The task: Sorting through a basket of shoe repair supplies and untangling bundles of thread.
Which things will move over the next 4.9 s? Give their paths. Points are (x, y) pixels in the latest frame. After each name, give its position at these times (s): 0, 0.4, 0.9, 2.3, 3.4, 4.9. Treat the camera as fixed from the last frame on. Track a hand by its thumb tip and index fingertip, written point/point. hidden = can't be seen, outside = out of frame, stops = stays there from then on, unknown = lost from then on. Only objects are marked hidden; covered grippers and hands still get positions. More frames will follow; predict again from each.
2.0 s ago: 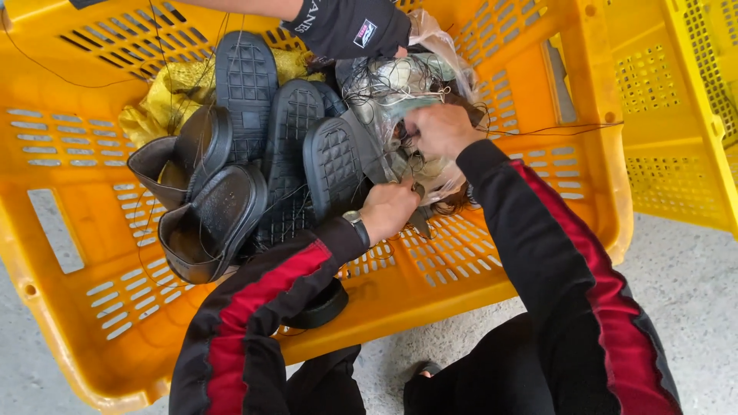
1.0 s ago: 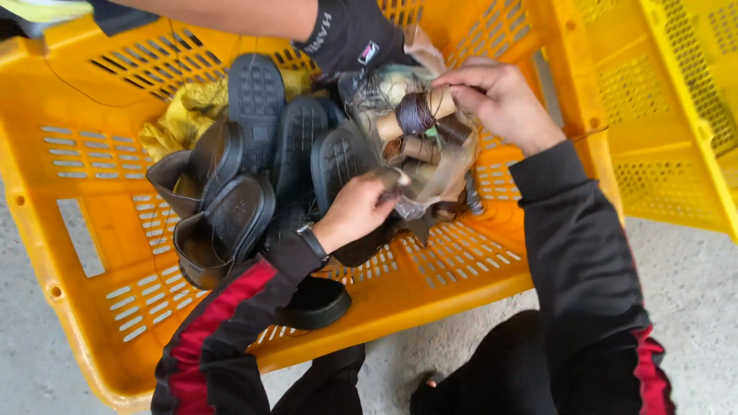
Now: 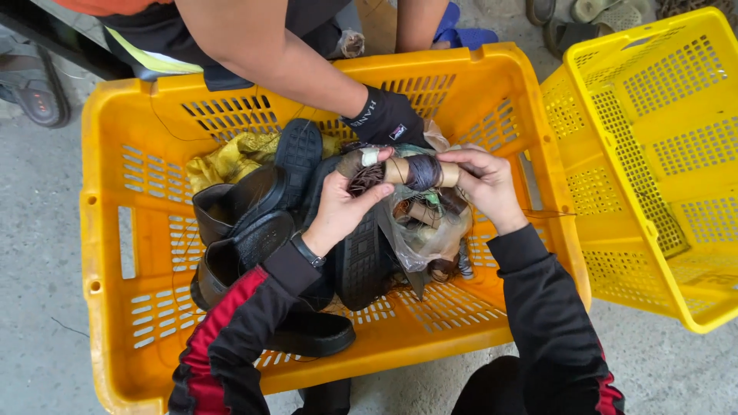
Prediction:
purple thread spool on cardboard tube: (422, 172) (439, 159) (457, 181) (441, 170) (431, 189) hidden
loose bundle of brown thread: (366, 179) (363, 161) hidden (394, 179) hidden hidden
clear plastic bag of thread supplies: (424, 213) (424, 213) (423, 187) (440, 203) (425, 195) (425, 177)
left hand: (394, 187)/(385, 151) (378, 170)/(373, 145) (402, 265)/(403, 266) (423, 176)/(411, 176) (424, 284)/(423, 279) (401, 261)/(403, 263)
right hand: (437, 170)/(435, 155) (466, 159)/(459, 144) (474, 175)/(465, 168) (470, 172)/(458, 167) (448, 182)/(442, 178) (409, 216)/(410, 212)

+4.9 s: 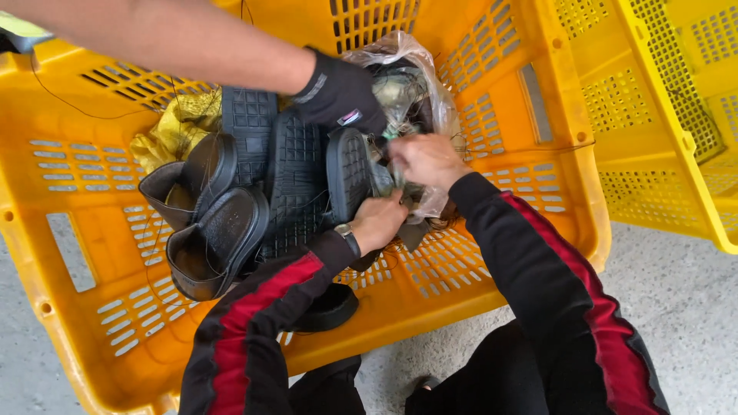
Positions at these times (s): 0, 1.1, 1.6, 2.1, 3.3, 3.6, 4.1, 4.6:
clear plastic bag of thread supplies: (409, 115) (414, 124) (408, 122) (413, 119) (417, 125) (419, 123) (421, 121) (425, 125)
left hand: (393, 216)/(397, 217) (405, 202)/(406, 198) (400, 191)/(404, 181) (416, 192)/(413, 194) (387, 183)/(386, 182) (405, 194)/(404, 188) (395, 190)/(395, 179) (400, 191)/(402, 178)
right hand: (396, 165)/(397, 161) (425, 155)/(430, 152) (418, 139)/(413, 118) (434, 156)/(410, 142) (434, 145)/(428, 143) (440, 143)/(437, 143) (429, 150)/(432, 153) (438, 144)/(436, 147)

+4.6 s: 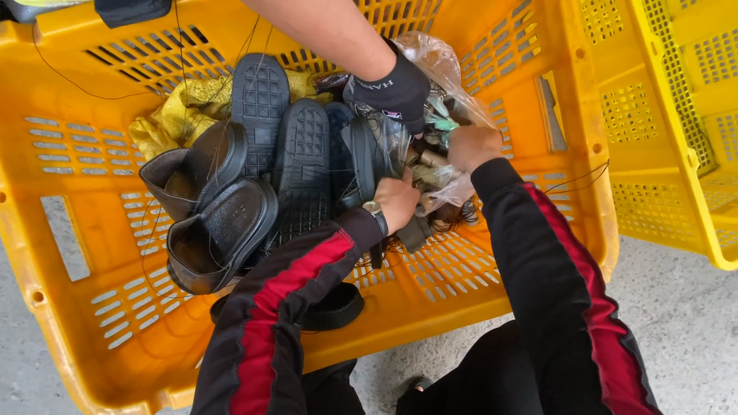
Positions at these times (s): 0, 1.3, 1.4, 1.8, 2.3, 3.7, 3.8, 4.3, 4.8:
brown thread spool: hidden hidden hidden hidden hidden (420, 140) (420, 141) (426, 126) (440, 115)
loose bundle of brown thread: hidden hidden hidden hidden hidden (361, 158) (362, 159) (358, 151) (362, 130)
clear plastic bag of thread supplies: (436, 129) (423, 119) (416, 119) (410, 121) (406, 140) (450, 220) stops
left hand: (407, 194)/(409, 181) (398, 189)/(393, 189) (397, 185)/(396, 180) (394, 186)/(400, 169) (391, 188)/(388, 181) (319, 104)/(389, 123) (317, 106)/(390, 124) (336, 111)/(382, 116) (369, 143)/(367, 106)
right hand: (449, 149)/(446, 152) (419, 145)/(423, 153) (418, 140)/(421, 148) (416, 144)/(422, 153) (411, 163)/(420, 156) (462, 135)/(443, 106) (462, 134)/(442, 105) (468, 122)/(452, 98) (472, 111)/(463, 93)

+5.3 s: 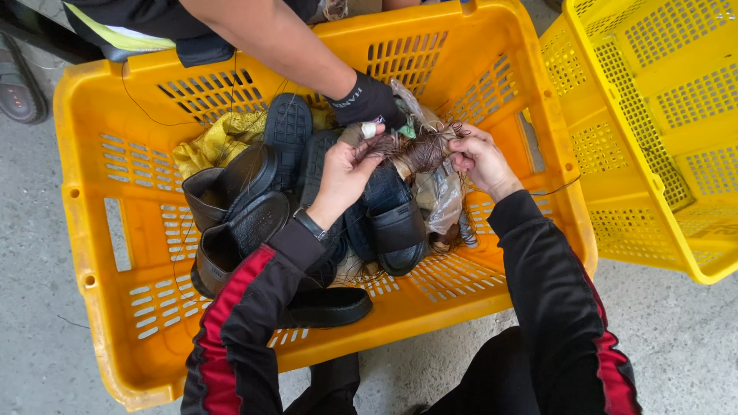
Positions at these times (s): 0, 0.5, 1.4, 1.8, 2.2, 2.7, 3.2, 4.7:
brown thread spool: (426, 152) (440, 151) (425, 175) (425, 175) (425, 175) hidden hidden hidden
loose bundle of brown thread: (378, 148) (363, 144) (360, 156) (359, 157) (352, 264) (349, 310) (343, 316) (342, 309)
clear plastic bag of thread supplies: (434, 175) (434, 175) (423, 156) (429, 162) (429, 162) (412, 158) (396, 156) (401, 168)
left hand: (381, 152)/(379, 124) (365, 145)/(374, 121) (359, 152)/(373, 135) (360, 153)/(374, 138) (346, 265)/(368, 245) (326, 315)/(343, 289) (324, 325)/(332, 315) (330, 317)/(350, 291)
right hand: (456, 146)/(447, 128) (436, 160)/(444, 144) (457, 180)/(438, 147) (516, 118)/(509, 95) (532, 161)/(525, 151) (427, 185)/(416, 180) (452, 164)/(451, 147) (444, 185)/(441, 145)

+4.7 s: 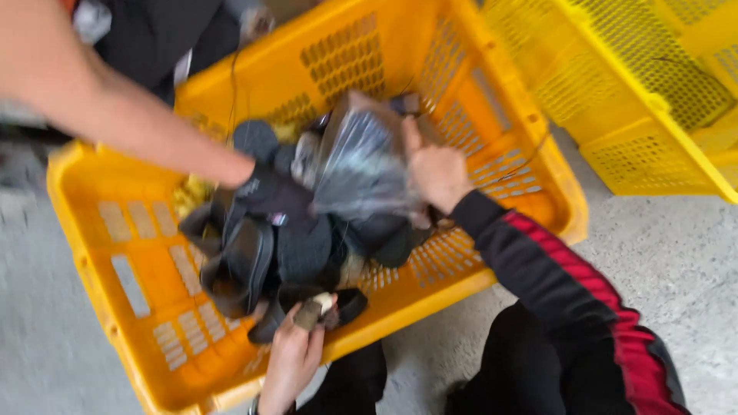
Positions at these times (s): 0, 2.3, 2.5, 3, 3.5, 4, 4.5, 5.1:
loose bundle of brown thread: (327, 315) outside outside (461, 308) (435, 319) (436, 297) (428, 295) (485, 351)
right hand: (419, 165)/(405, 126) outside outside (565, 224)/(525, 193) (630, 212)/(503, 185) (580, 207)/(493, 186) (522, 220)/(474, 191) (478, 283)/(440, 256)

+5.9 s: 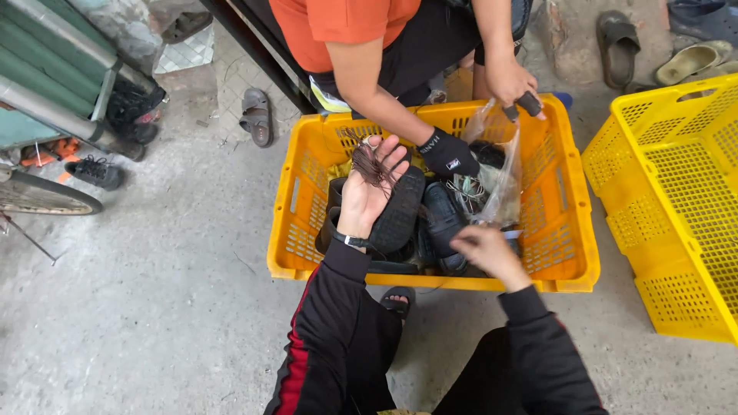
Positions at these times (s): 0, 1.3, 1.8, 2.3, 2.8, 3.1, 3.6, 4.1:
loose bundle of brown thread: (370, 165) (427, 200) (467, 144) (479, 112) (494, 154) hidden hidden hidden
left hand: (367, 151)/(380, 140) (425, 202)/(426, 196) (467, 142)/(468, 142) (484, 106)/(489, 97) (506, 166)/(501, 168) (496, 201)/(494, 194) (476, 176)/(477, 178) (440, 184)/(444, 183)
right hand: (450, 242)/(452, 240) (552, 241)/(585, 212) (551, 239)/(578, 210) (496, 197)/(493, 167) (511, 233)/(515, 229) (509, 229)/(515, 232) (509, 234)/(514, 236) (494, 233)/(498, 236)

